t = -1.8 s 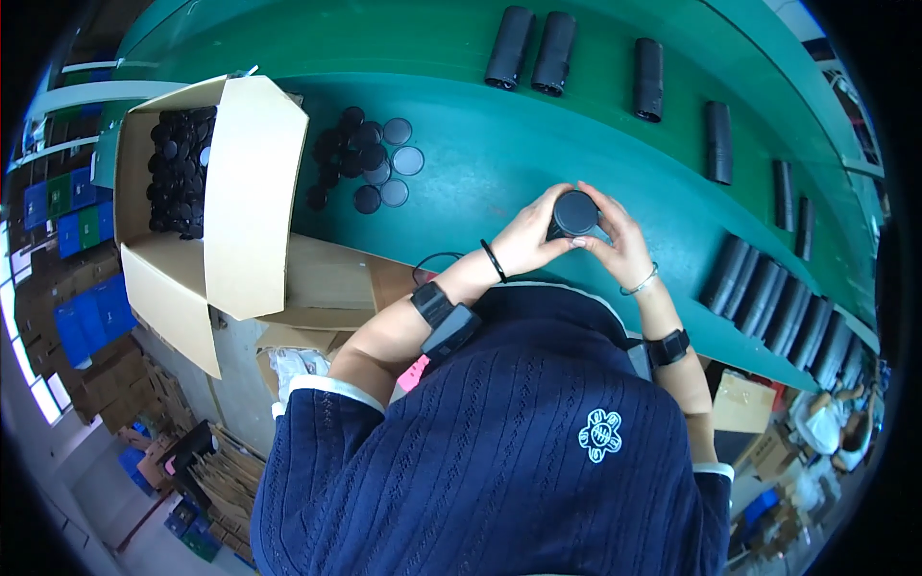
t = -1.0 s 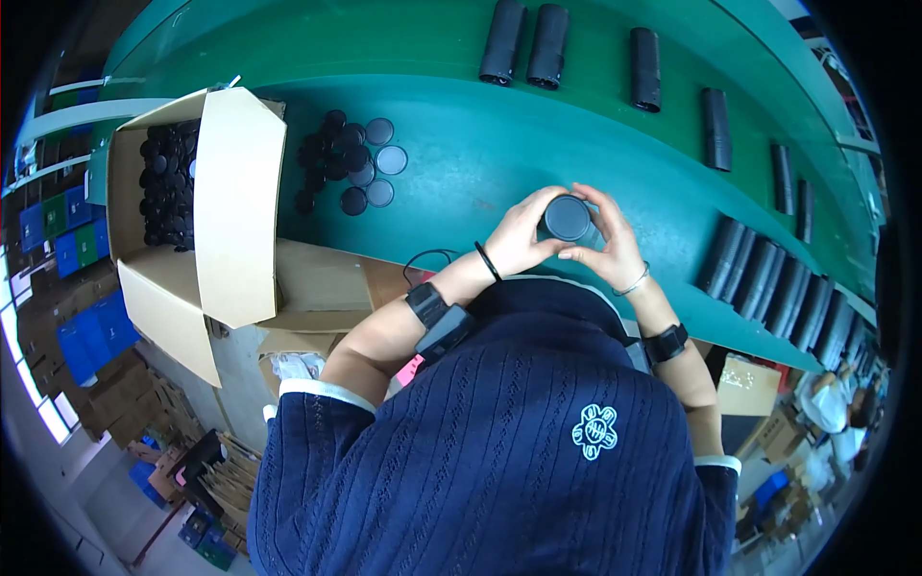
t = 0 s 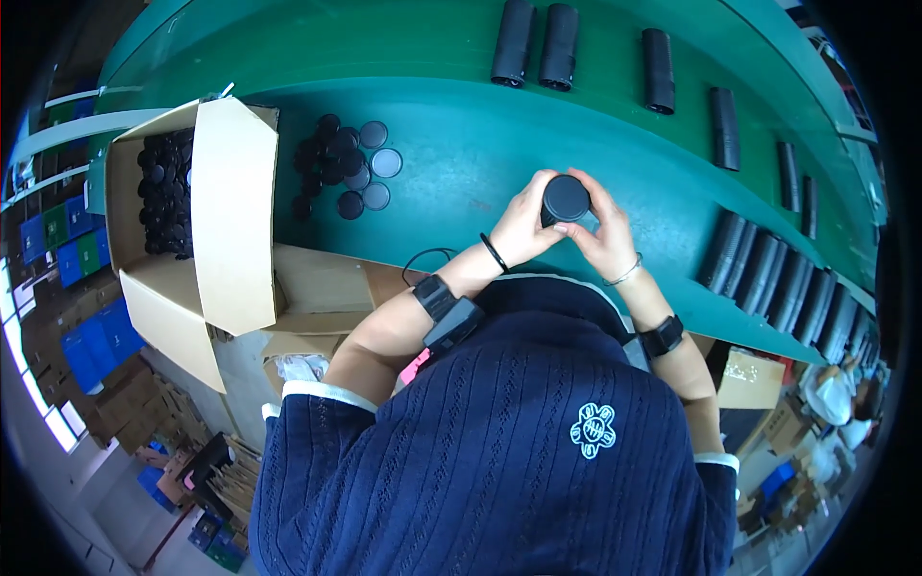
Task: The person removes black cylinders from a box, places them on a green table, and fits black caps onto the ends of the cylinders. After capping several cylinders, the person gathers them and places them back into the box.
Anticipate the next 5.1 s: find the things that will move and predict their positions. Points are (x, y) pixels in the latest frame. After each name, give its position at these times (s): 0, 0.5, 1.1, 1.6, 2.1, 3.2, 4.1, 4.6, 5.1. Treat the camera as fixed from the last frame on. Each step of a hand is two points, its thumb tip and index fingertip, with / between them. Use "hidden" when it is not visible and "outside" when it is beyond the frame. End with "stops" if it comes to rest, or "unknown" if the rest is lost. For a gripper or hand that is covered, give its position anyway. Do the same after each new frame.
black capped cylinder: (565, 200) (566, 214) (572, 209) (562, 197) (560, 198) (558, 194) (553, 198) (547, 216) (551, 212)
left hand: (573, 230)/(564, 176) (571, 237)/(567, 185) (571, 237)/(568, 181) (565, 225)/(551, 171) (560, 226)/(558, 171) (564, 225)/(555, 168) (568, 231)/(546, 174) (550, 244)/(548, 186) (563, 240)/(549, 191)
right hand: (560, 227)/(576, 171) (560, 245)/(574, 185) (561, 235)/(579, 183) (550, 231)/(560, 172) (566, 220)/(567, 166) (575, 186)/(567, 161) (565, 226)/(565, 168) (550, 249)/(556, 187) (549, 240)/(558, 184)

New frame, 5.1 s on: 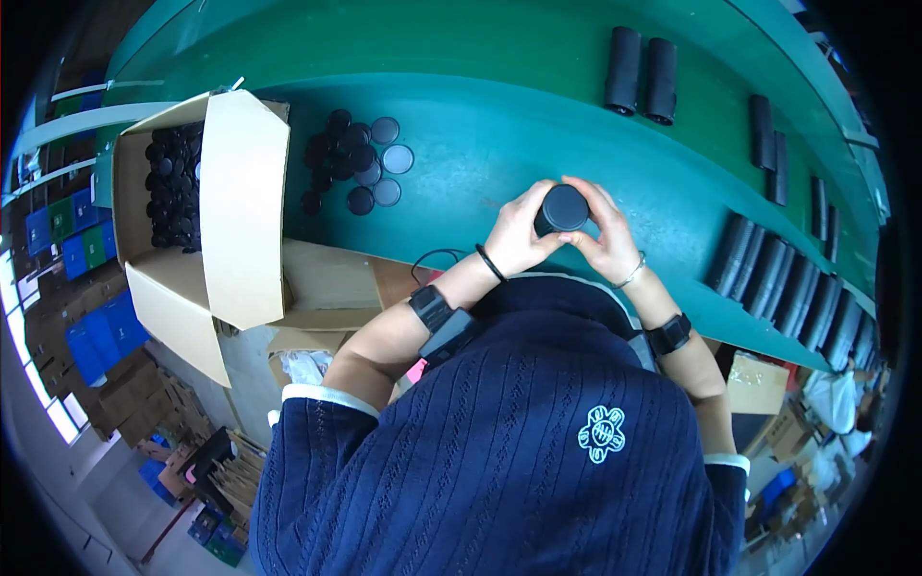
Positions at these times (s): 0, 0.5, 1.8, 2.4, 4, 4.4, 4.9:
black capped cylinder: (562, 210) (564, 214) (550, 146) (535, 92) hidden hidden hidden
left hand: (574, 239)/(561, 189) (567, 238)/(562, 188) (569, 184)/(554, 125) (567, 140)/(538, 65) unknown
right hand: (560, 239)/(569, 182) (562, 245)/(572, 184) (592, 190)/(590, 141) (582, 168)/(589, 110) unknown

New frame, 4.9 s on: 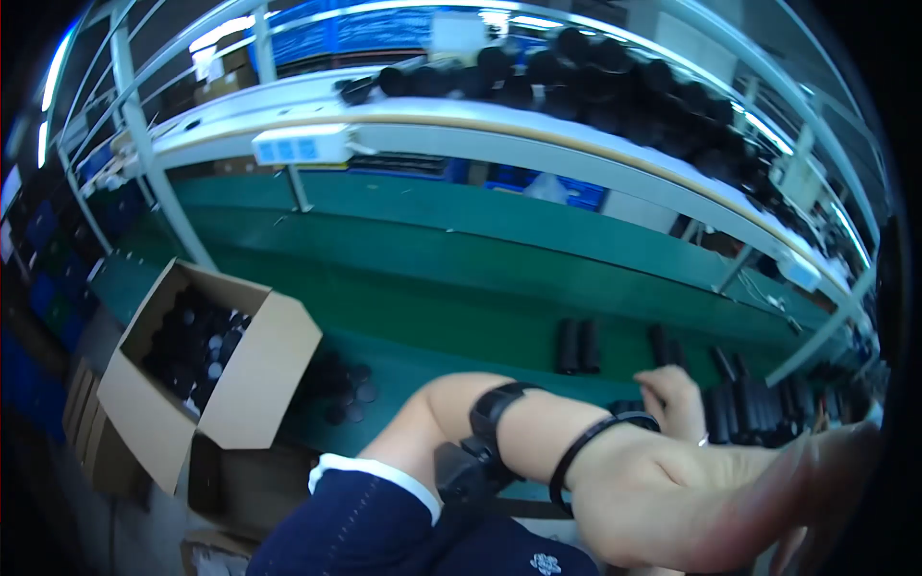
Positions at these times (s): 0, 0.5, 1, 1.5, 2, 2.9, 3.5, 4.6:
bunch of black cylinders: hidden hidden outside outside outside outside (690, 574) outside
right hand: (651, 389)/(645, 379) outside unknown

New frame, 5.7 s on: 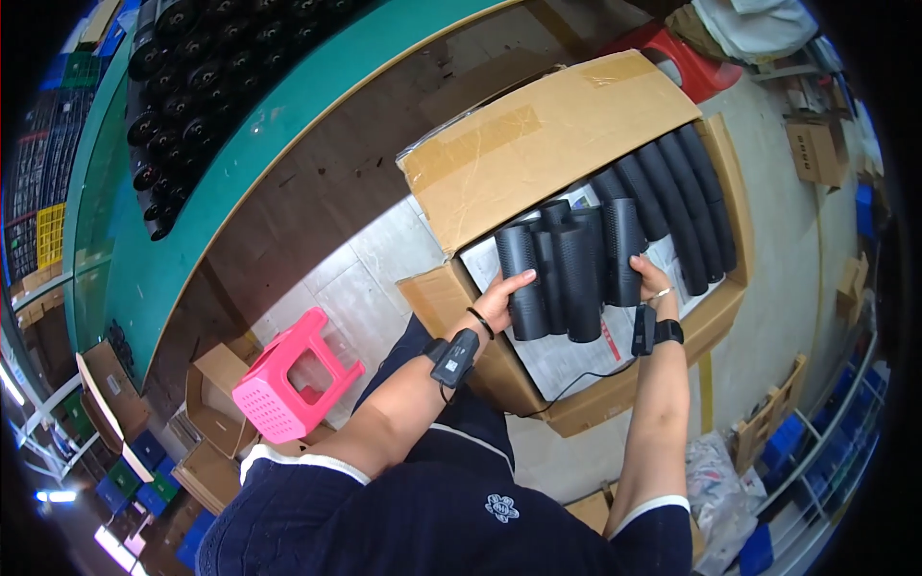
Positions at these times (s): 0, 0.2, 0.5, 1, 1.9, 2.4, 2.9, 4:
bunch of black cylinders: (569, 268) (574, 266) (545, 262) (557, 271) (548, 355) (366, 372) (181, 347) (128, 283)
left hand: (532, 273)/(530, 256) (530, 259)/(541, 260) (493, 255)/(514, 256) (514, 258)/(532, 257) (511, 344)/(534, 348) (304, 359)/(343, 359) (149, 367)/(162, 354) (113, 302)/(122, 294)
right hand: (630, 259)/(615, 246) (636, 258)/(619, 254) (611, 261)/(597, 258) (615, 260)/(597, 257) (622, 356)/(592, 337) (395, 389)/(379, 370) (149, 326)/(162, 326) (109, 266)/(119, 265)

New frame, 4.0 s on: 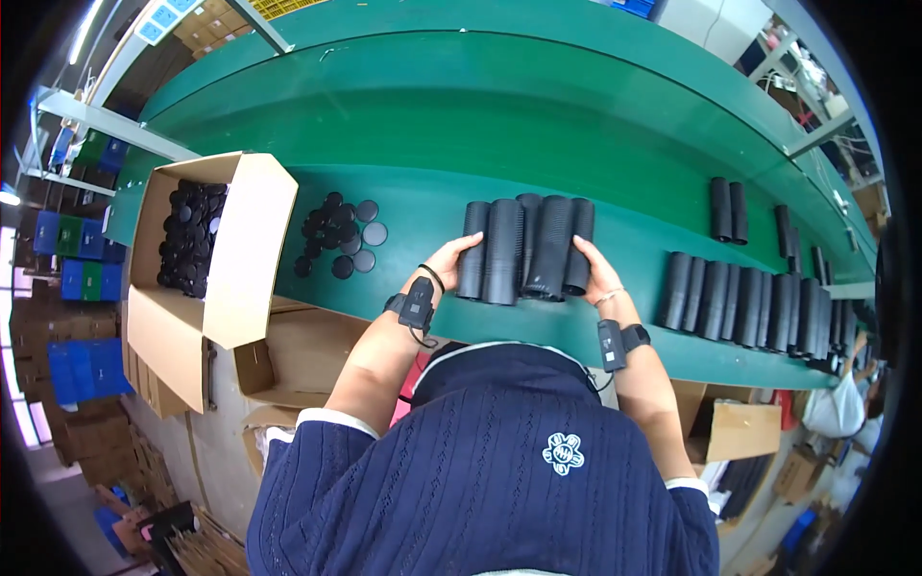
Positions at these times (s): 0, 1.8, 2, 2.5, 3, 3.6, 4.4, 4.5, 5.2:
black capped cylinder: hidden (383, 248) (376, 245) (325, 215) (445, 167) (608, 139) (581, 149) stops
black cylinder: hidden hidden hidden hidden hidden (431, 229) (433, 250) (423, 242) (413, 227)
round black cap: hidden hidden hidden hidden hidden (426, 193) (399, 233) (390, 225) (366, 198)
left hand: (480, 231)/(494, 239) (429, 281)/(424, 239) (424, 280)/(416, 241) (360, 229)/(366, 207) (400, 195)/(412, 176) (442, 233)/(429, 202) (445, 260)/(435, 232) (426, 248)/(422, 224) (410, 231)/(403, 198)
right hand: (576, 237)/(560, 236) (495, 240)/(489, 237) (426, 248)/(420, 241) (413, 248)/(404, 207) (506, 208)/(510, 163) (616, 173)/(633, 150) (446, 235)/(437, 231) (443, 232)/(432, 225) (455, 235)/(444, 215)

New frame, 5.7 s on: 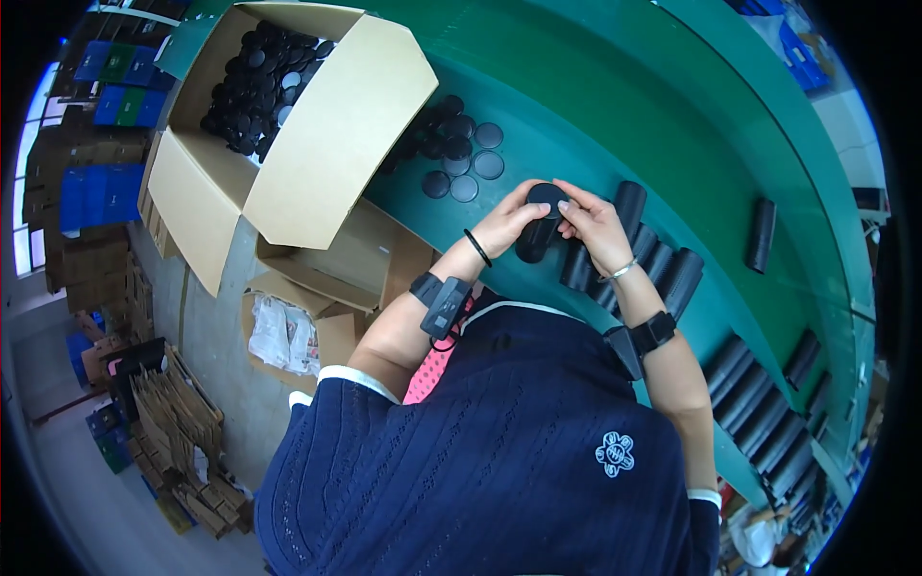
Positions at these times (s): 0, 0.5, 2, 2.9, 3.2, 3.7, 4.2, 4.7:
black cylinder: (540, 223) (527, 249) (488, 251) (422, 236) (426, 239) (454, 229) (543, 233) (553, 241)
round black cap: (546, 199) (554, 226) (526, 244) (429, 185) stops
round black cap: hidden hidden hidden hidden (468, 189) (523, 176) (604, 225) (566, 239)
left hand: (549, 206)/(554, 189) (562, 254)/(563, 211) (541, 262)/(522, 233) (425, 222)/(429, 199) (426, 227)/(428, 202) (468, 254)/(470, 207) (544, 263)/(557, 213) (560, 269)/(568, 217)
right hand: (562, 205)/(555, 185) (571, 230)/(563, 206) (535, 255)/(533, 237) (485, 197)/(484, 177) (467, 207)/(461, 179) (536, 175)/(515, 163) (632, 231)/(608, 194) (575, 264)/(569, 218)

